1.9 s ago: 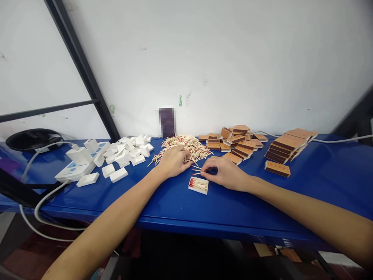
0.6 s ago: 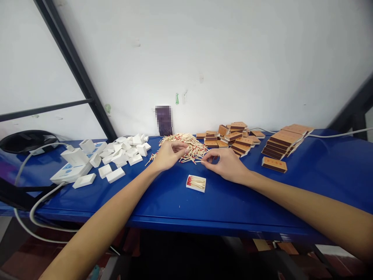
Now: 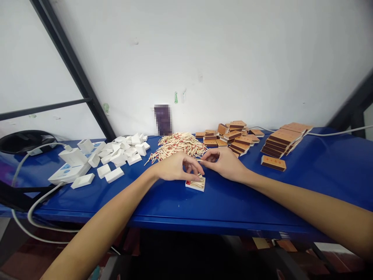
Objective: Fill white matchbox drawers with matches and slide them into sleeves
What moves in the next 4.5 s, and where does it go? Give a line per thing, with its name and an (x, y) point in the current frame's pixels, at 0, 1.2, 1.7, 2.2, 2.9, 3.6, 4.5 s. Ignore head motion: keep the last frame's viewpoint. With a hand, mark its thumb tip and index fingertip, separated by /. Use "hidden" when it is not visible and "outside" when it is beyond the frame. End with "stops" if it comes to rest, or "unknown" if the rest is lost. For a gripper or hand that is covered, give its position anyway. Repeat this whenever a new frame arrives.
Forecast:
red-tipped match: (200, 161) (197, 180) hidden hidden hidden hidden hidden
left hand: (201, 181)/(203, 177) (196, 162)/(200, 164) (193, 165)/(191, 168) (199, 192)/(191, 179) (199, 186)/(189, 177) (199, 185)/(189, 177) (203, 187)/(191, 177)
right hand: (201, 161)/(202, 164) (200, 180)/(201, 182) (199, 180)/(200, 180) (197, 180)/(201, 182) (198, 178)/(197, 180) (197, 178)/(191, 179) (195, 175)/(203, 178)

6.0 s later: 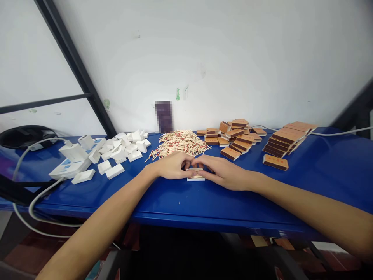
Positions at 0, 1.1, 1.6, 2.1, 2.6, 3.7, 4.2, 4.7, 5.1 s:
white matchbox drawer: (196, 175) (192, 168) (192, 167) (193, 166) (194, 166) (259, 155) hidden hidden hidden
brown matchbox sleeve: (231, 154) (215, 156) (208, 163) (209, 165) (207, 167) (274, 155) (276, 155) (271, 149) (274, 148)
left hand: (200, 176)/(190, 173) (194, 174)/(191, 167) (194, 173)/(191, 167) (194, 172)/(192, 168) (198, 175)/(199, 161) (242, 257)/(283, 260) unknown
right hand: (198, 173)/(191, 169) (214, 159)/(210, 153) (215, 167)/(207, 163) (206, 170)/(203, 165) (203, 173)/(203, 167) (267, 166)/(261, 153) (277, 161)/(275, 158) (269, 156)/(273, 157) (236, 155)/(233, 153)

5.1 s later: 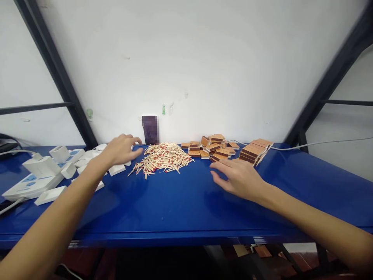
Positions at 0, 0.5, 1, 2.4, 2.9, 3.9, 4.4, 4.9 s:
white matchbox drawer: hidden (133, 157) (171, 172) (176, 188) stops
left hand: (144, 151)/(142, 148) (138, 154)/(140, 152) (176, 170)/(168, 171) (170, 175)/(169, 175) (165, 175)/(166, 176) (167, 170)/(170, 169) (168, 169)/(169, 171) (167, 170)/(168, 174)
right hand: (215, 170)/(212, 167) (202, 160)/(196, 154) (191, 173)/(182, 169) (183, 174)/(178, 178) (182, 175)/(173, 178) (181, 173)/(173, 171) (181, 174)/(172, 173) (178, 187)/(175, 181)

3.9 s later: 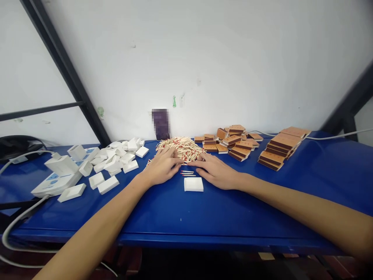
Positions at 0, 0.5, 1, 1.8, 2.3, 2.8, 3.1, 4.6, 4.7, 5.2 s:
white matchbox drawer: (194, 184) (194, 184) (192, 185) (195, 200) stops
small bunch of red-tipped matches: (188, 173) (188, 173) (187, 175) (189, 181) stops
left hand: (180, 165)/(183, 165) (181, 164)/(182, 167) (180, 166)/(181, 170) (185, 174)/(187, 178) (178, 173)/(183, 173) (182, 172)/(184, 172) (182, 170)/(183, 172) unknown
right hand: (196, 169)/(186, 166) (196, 169)/(185, 169) (195, 184)/(190, 177) (200, 176)/(193, 174) (197, 178)/(189, 176) (194, 180)/(192, 180) (192, 179)/(194, 180) (195, 179)/(186, 177) (197, 176)/(184, 175) (200, 179)/(181, 176)

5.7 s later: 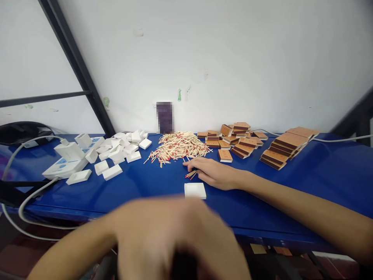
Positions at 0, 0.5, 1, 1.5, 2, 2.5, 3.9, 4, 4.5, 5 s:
left hand: outside (186, 160)/(182, 164) (182, 165)/(190, 170) (180, 166)/(189, 169) (179, 167)/(181, 170) (185, 170)/(187, 171) (179, 164)/(183, 166) (179, 160)/(183, 161) (185, 158)/(182, 158) (181, 156)/(180, 157)
right hand: (199, 173)/(189, 175) (200, 169)/(193, 172) (196, 173)/(192, 172) (195, 172)/(194, 173) (195, 173)/(194, 174) (192, 177)/(193, 179) (200, 164)/(192, 166) (201, 165)/(191, 165) (201, 165)/(194, 168) (199, 163)/(192, 162)

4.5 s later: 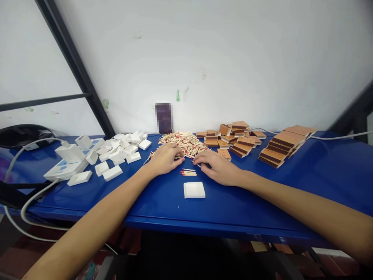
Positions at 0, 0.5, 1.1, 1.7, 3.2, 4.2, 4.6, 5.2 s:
left hand: (184, 158)/(182, 158) (181, 156)/(180, 157) (182, 161)/(181, 162) (186, 165)/(191, 166) (185, 165)/(184, 167) (187, 168)/(183, 167) (188, 168)/(183, 167) (184, 169)/(184, 167)

